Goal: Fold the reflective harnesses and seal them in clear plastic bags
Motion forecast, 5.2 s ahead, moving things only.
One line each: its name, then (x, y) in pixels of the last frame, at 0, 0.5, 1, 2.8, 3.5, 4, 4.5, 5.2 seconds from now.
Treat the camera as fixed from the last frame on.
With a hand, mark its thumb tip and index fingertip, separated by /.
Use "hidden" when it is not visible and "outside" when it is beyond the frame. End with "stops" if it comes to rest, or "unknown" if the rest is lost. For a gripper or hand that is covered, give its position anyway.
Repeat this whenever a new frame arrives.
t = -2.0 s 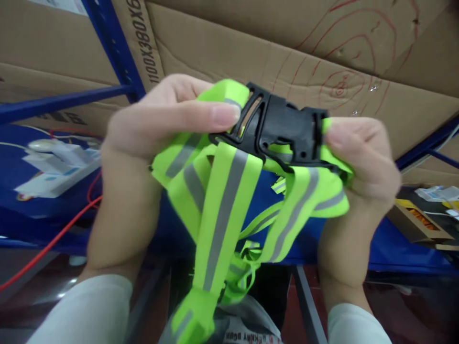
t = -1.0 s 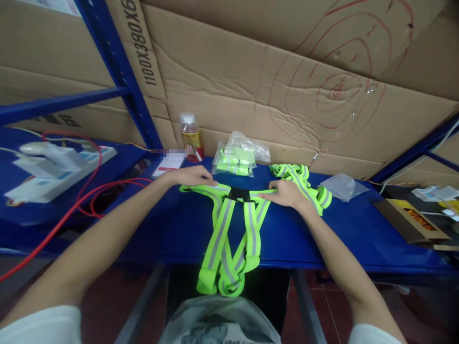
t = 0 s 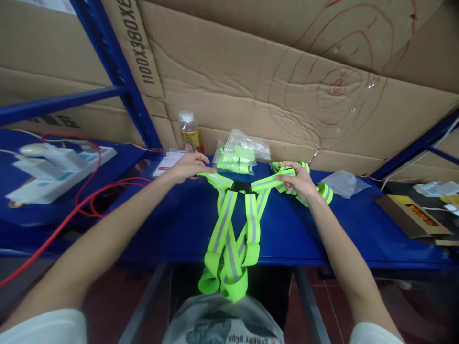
neon green reflective harness: (232, 227) (235, 224) (235, 225) (236, 236) stops
left hand: (217, 173)/(208, 165) (226, 174)/(221, 157) (231, 171)/(230, 157) (246, 206)/(246, 191) (234, 203)/(235, 198) (234, 214)/(231, 203) (234, 212)/(231, 202) (232, 207)/(231, 199)
right hand: (275, 177)/(278, 168) (269, 178)/(273, 169) (267, 176)/(267, 161) (247, 196)/(246, 187) unknown

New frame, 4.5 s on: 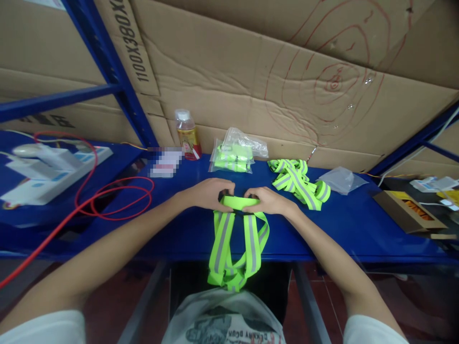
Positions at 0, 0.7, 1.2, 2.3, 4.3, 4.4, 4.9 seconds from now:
left hand: (232, 210)/(229, 200) (230, 205)/(229, 198) (237, 198)/(230, 195) (235, 191)/(239, 188) (229, 176)/(226, 172) (230, 177)/(228, 172) (234, 179)/(235, 176)
right hand: (241, 212)/(244, 203) (242, 216)/(246, 200) (248, 201)/(247, 190) (248, 189)/(245, 184) (256, 189)/(252, 186) (258, 187)/(253, 185) (256, 183)/(257, 166)

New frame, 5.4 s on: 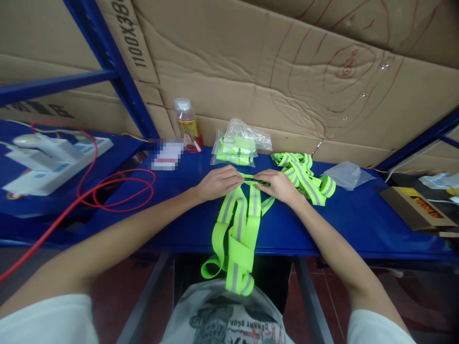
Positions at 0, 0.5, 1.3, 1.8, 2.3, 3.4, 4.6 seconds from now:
neon green reflective harness: (238, 227) (238, 229) (230, 225) (225, 221) (244, 191) (251, 184) (245, 189)
left hand: (241, 184)/(244, 184) (240, 189)/(240, 189) (231, 182)/(243, 182) (230, 191)/(240, 176) (228, 203)/(225, 200) unknown
right hand: (256, 185)/(250, 181) (252, 189)/(255, 174) (251, 186)/(257, 190) (247, 193)/(250, 186) (266, 179)/(266, 169) stops

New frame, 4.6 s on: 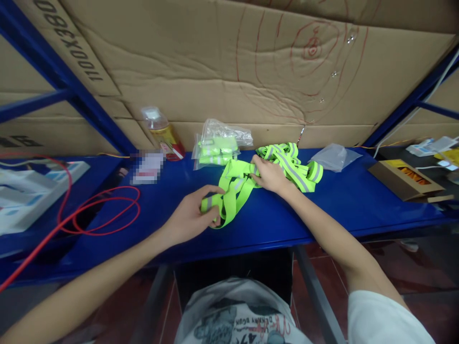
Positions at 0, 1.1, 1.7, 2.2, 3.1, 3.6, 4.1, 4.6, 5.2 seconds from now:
neon green reflective harness: (232, 189) (231, 198) (224, 187) (227, 185) (227, 195) (235, 198) (231, 194) (227, 197) (225, 195)
right hand: (253, 174)/(252, 165) (248, 173)/(246, 167) (246, 173)/(245, 167) (246, 173)/(244, 167) (245, 173)/(243, 168) (242, 176)/(240, 173) (244, 173)/(242, 169) stops

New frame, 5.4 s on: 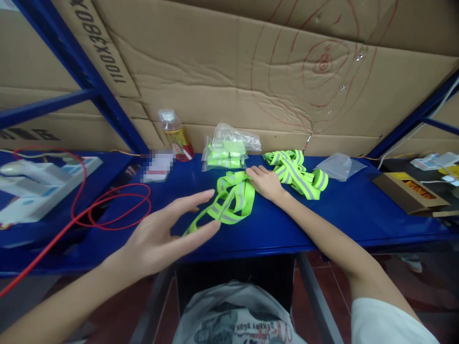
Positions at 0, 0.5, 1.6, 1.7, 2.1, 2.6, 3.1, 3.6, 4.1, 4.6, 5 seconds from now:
neon green reflective harness: (231, 198) (225, 202) (240, 203) (239, 203) (227, 201) (226, 203) (227, 208) (227, 207) (228, 202) (226, 196) (226, 199)
left hand: (200, 227)/(212, 214) (190, 240)/(202, 249) unknown
right hand: (251, 177)/(247, 174) (251, 177)/(247, 174) (249, 176)/(245, 174) (249, 176)/(245, 174) (246, 176)/(243, 177) (245, 178)/(243, 177) (241, 189)/(241, 185) (243, 185)/(249, 169) (239, 191)/(247, 179) (245, 187)/(232, 180) (244, 192)/(226, 187)

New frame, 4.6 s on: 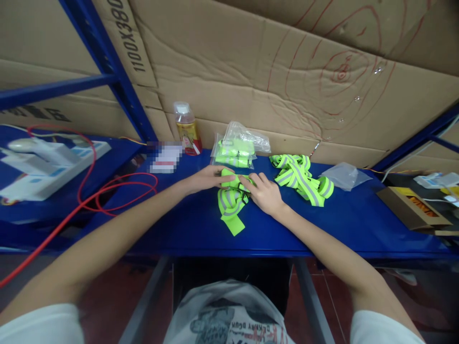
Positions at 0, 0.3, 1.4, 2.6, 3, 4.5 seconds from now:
neon green reflective harness: (232, 194) (232, 196) (241, 189) (244, 191) (243, 193) (237, 179)
left hand: (237, 183)/(236, 175) (231, 188)/(236, 174) (230, 196)/(238, 173) (235, 200)/(241, 176) (236, 205)/(242, 183) (240, 178)/(229, 179)
right hand: (252, 187)/(239, 178) (251, 191)/(233, 184) (248, 191)/(245, 170) (251, 202)/(247, 190) (250, 200)/(248, 189) (246, 193)/(246, 198)

